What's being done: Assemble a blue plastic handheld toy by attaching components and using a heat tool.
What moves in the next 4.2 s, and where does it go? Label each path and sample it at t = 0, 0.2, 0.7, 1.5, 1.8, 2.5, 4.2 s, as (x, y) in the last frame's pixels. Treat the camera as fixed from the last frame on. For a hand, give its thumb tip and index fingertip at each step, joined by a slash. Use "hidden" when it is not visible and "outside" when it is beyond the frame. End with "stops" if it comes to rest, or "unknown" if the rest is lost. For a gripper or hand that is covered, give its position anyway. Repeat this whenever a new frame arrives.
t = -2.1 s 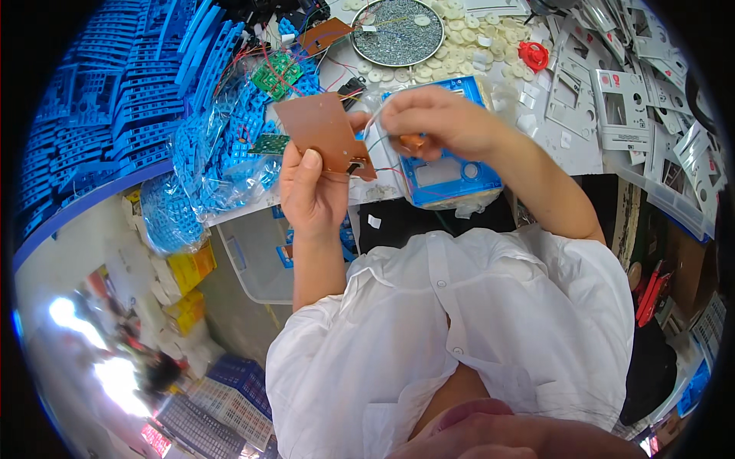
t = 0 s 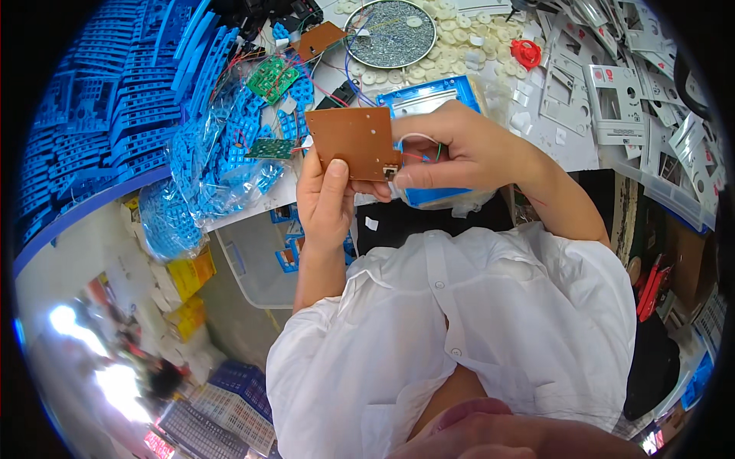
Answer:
large brown circuit board with wires: (351, 142) (355, 137) (379, 141) (440, 188) (440, 184) (461, 160) (419, 137)
left hand: (330, 160)/(347, 129) (337, 156)/(348, 130) (366, 166)/(369, 136) (417, 197)/(431, 182) (417, 193)/(431, 178) (434, 212)/(452, 184) (416, 197)/(426, 163)
right hand: (400, 177)/(403, 157) (411, 164)/(434, 162) (427, 202)/(435, 66) (455, 188)/(421, 181) (454, 186)/(417, 157) (479, 152)/(453, 129) (446, 138)/(418, 102)

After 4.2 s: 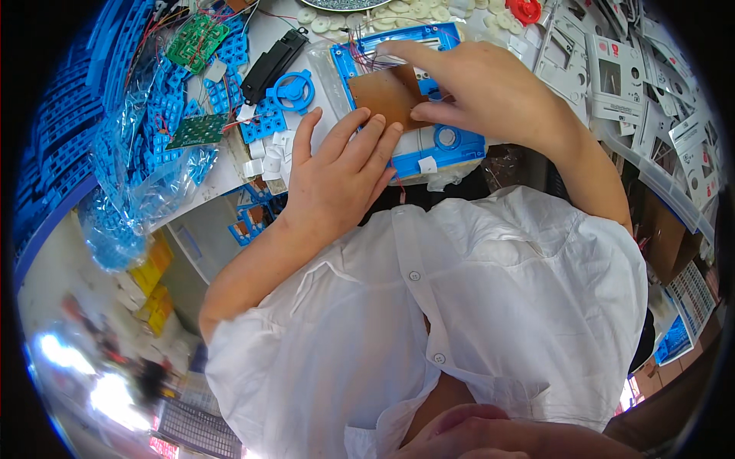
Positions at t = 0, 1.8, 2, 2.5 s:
small brown circuit board with yellow wire: outside outside outside (369, 16)
dark gray electric screwdriver: hidden outside outside (635, 30)
left hand: (382, 169)/(395, 128) outside outside (338, 4)/(333, 6)

